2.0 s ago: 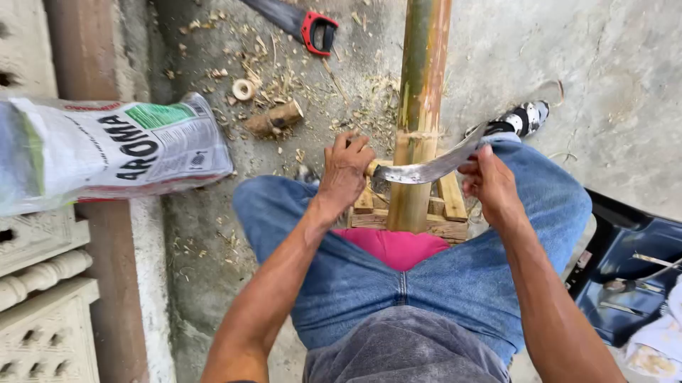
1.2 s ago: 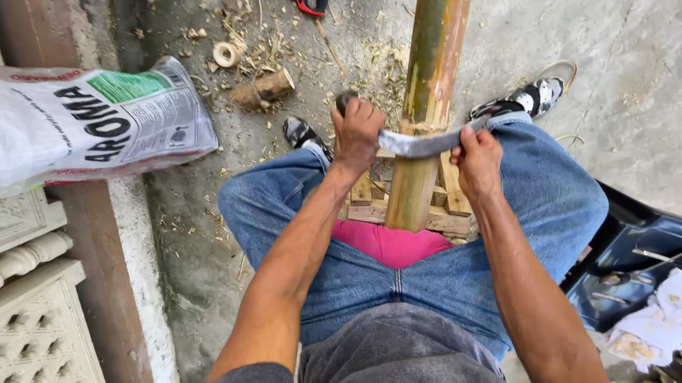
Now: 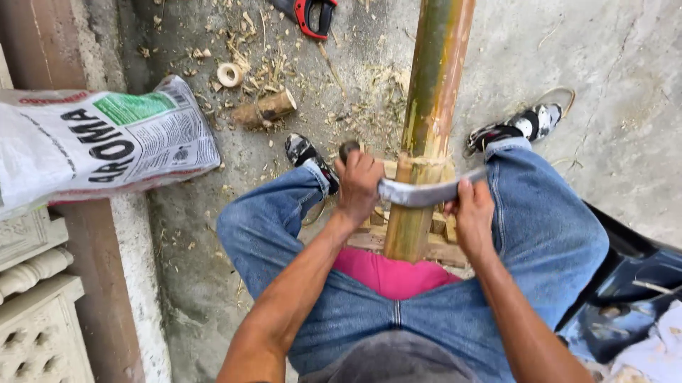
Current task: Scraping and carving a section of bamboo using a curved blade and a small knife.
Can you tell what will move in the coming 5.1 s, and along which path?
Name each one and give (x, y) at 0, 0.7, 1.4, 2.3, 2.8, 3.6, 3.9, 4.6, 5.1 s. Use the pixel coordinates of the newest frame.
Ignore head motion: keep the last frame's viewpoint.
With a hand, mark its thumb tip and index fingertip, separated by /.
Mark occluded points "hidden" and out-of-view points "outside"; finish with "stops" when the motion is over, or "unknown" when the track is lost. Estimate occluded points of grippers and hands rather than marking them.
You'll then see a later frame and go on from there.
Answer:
large curved blade with wooden handle: (418, 195) (417, 154) (415, 183) (429, 186) (427, 172) (434, 143) (423, 201) (420, 194) (420, 163)
left hand: (381, 157)/(380, 164) (379, 132)/(378, 136) (380, 162)/(376, 163) (388, 161)/(389, 166) (393, 147)/(393, 154) (403, 114)/(400, 122) (390, 170)/(389, 174) (385, 172)/(384, 174) (384, 139)/(380, 147)
right hand: (467, 170)/(459, 179) (469, 131)/(464, 145) (463, 164)/(457, 179) (476, 173)/(467, 182) (478, 153)/(470, 168) (489, 124)/(480, 137) (476, 175)/(460, 193) (470, 170)/(457, 188) (474, 139)/(463, 160)

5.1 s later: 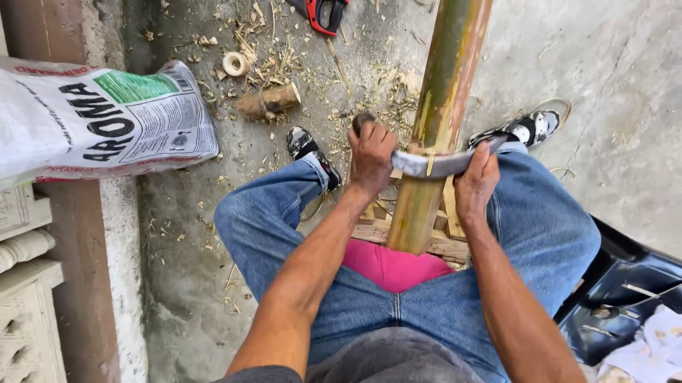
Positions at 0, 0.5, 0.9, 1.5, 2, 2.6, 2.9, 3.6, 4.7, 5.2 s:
large curved blade with wooden handle: (429, 166) (445, 99) (425, 175) (427, 154) (429, 174) (424, 187) (428, 165) (428, 179) (433, 187) (433, 191)
left hand: (396, 140)/(392, 147) (407, 76)/(406, 82) (391, 150)/(387, 155) (388, 136)/(386, 142) (394, 153)/(392, 161) (395, 161)/(388, 165) (394, 148)/(391, 152) (397, 151)/(395, 156) (403, 164)/(410, 160) (412, 166)/(415, 167)
right hand: (485, 147)/(471, 167) (510, 57)/(495, 83) (477, 148)/(470, 163) (480, 127)/(472, 145) (480, 149)/(469, 166) (475, 162)/(465, 176) (482, 141)/(472, 156) (481, 160)/(471, 174) (488, 170)/(473, 186) (482, 179)/(465, 193)

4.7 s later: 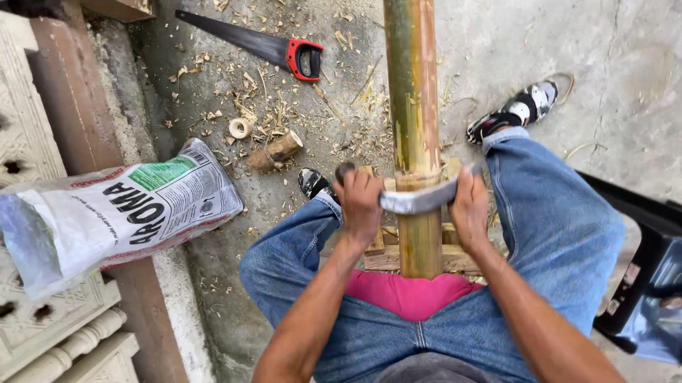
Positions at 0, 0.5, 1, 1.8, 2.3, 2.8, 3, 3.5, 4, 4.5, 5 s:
large curved blade with wooden handle: (412, 202) (417, 206) (418, 207) (418, 146) (415, 178) (407, 136) (407, 174) (401, 118) outside (414, 101) outside
left hand: (376, 188)/(380, 184) (383, 189)/(385, 190) (389, 184)/(387, 189) (384, 135)/(381, 141) (382, 159)/(378, 166) (378, 125)/(369, 127) (380, 149)/(369, 157) (374, 98)/(365, 109) outside (444, 126)/(456, 152) (600, 275)/(586, 243)
right hand: (465, 171)/(457, 189) (465, 179)/(456, 195) (470, 178)/(456, 194) (470, 107)/(460, 132) (467, 147)/(457, 168) (466, 96)/(455, 119) (461, 137)/(451, 161) (466, 88)/(458, 114) outside (451, 199)/(470, 154) (617, 282)/(632, 295)

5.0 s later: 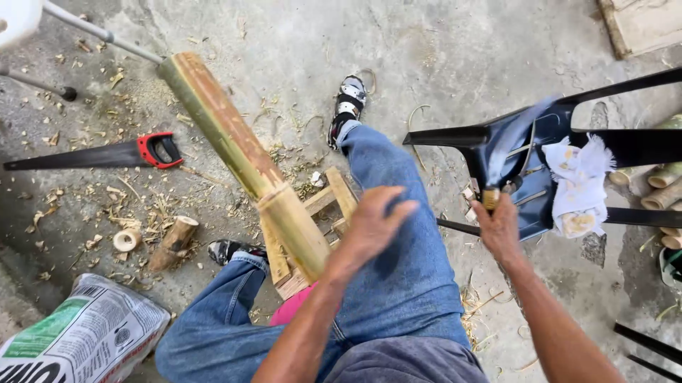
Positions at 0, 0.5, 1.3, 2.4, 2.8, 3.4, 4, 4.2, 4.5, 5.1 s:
large curved blade with wooden handle: (503, 154) (528, 180) hidden (533, 202) stops
small narrow curved knife: (529, 154) (529, 154) (517, 148) (269, 230) (272, 229) (244, 180) (227, 156) (247, 204) (222, 160) (222, 170)
left hand: (410, 206)/(398, 188) (239, 262)/(238, 265) (302, 245)/(305, 241) (253, 222)/(242, 226) (250, 219)/(250, 220) (222, 181)/(224, 188) (203, 160)/(205, 161) (234, 202)/(227, 203) (204, 157)/(202, 163) (209, 167)/(203, 173)
right hand: (472, 201)/(488, 205) (508, 213)/(538, 209) (514, 171)/(514, 167) (312, 183)/(311, 187) (315, 187)/(314, 191) (286, 142)/(288, 150) (267, 114)/(270, 125) (285, 155)/(288, 172) (254, 117)/(265, 130) (253, 120)/(260, 138)

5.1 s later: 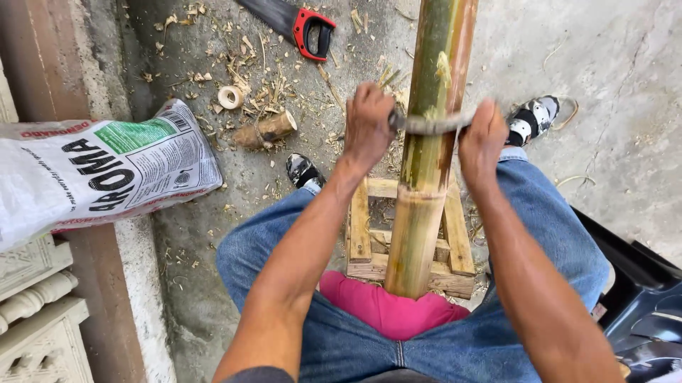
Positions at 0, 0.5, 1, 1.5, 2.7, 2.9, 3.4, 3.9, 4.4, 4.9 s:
small narrow curved knife: (420, 126) (404, 183) (416, 60) (415, 94) (424, 25) (417, 168) (433, 3) (421, 154) outside (424, 133)
left hand: (397, 105)/(390, 108) (385, 156)/(379, 160) (391, 64)/(386, 68) (389, 84)/(385, 88) (403, 25)/(390, 29) (394, 141)/(387, 141) (401, 9)/(399, 9) (397, 126)/(392, 126) outside (397, 110)/(391, 113)
right hand: (489, 94)/(474, 116) (464, 148)/(458, 168) (487, 22)/(479, 54) (484, 54)/(476, 84) outside/(481, 29) (476, 143)/(464, 161) outside/(497, 14) (481, 143)/(467, 161) outside/(495, 8) (488, 116)/(475, 137)

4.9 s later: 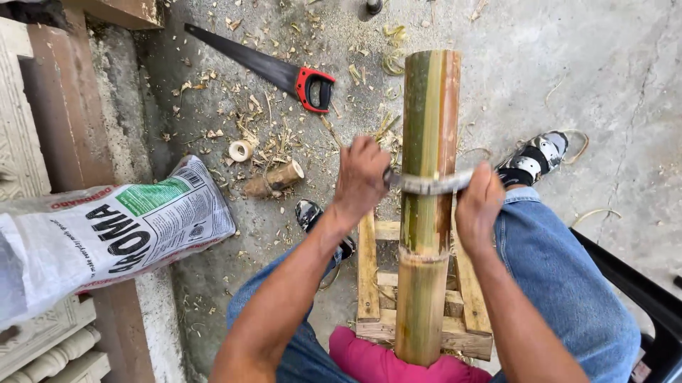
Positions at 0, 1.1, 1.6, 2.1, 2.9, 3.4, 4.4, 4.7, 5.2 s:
green and brown bamboo section: (427, 207) (427, 207) (427, 207) (427, 207) (409, 217) (412, 234) (432, 244) stops
small narrow curved knife: (418, 185) (416, 122) (418, 191) (412, 39) (361, 189) (357, 201) (425, 254) (423, 279) (419, 270)
left hand: (388, 163)/(381, 168) (385, 101)/(383, 104) (388, 176)/(385, 177) (383, 50)/(377, 48) (387, 207)/(402, 210) (374, 217)/(368, 237) (402, 247)/(397, 254) (403, 254)/(395, 262) (397, 254)/(394, 263)
right hand: (485, 165)/(472, 186) (487, 105)/(476, 129) (483, 166)/(471, 185) (485, 31)/(473, 59) (380, 294)/(432, 265) (399, 300)/(423, 256) (489, 234)/(480, 252) (486, 254)/(476, 267) (485, 253)/(473, 267)

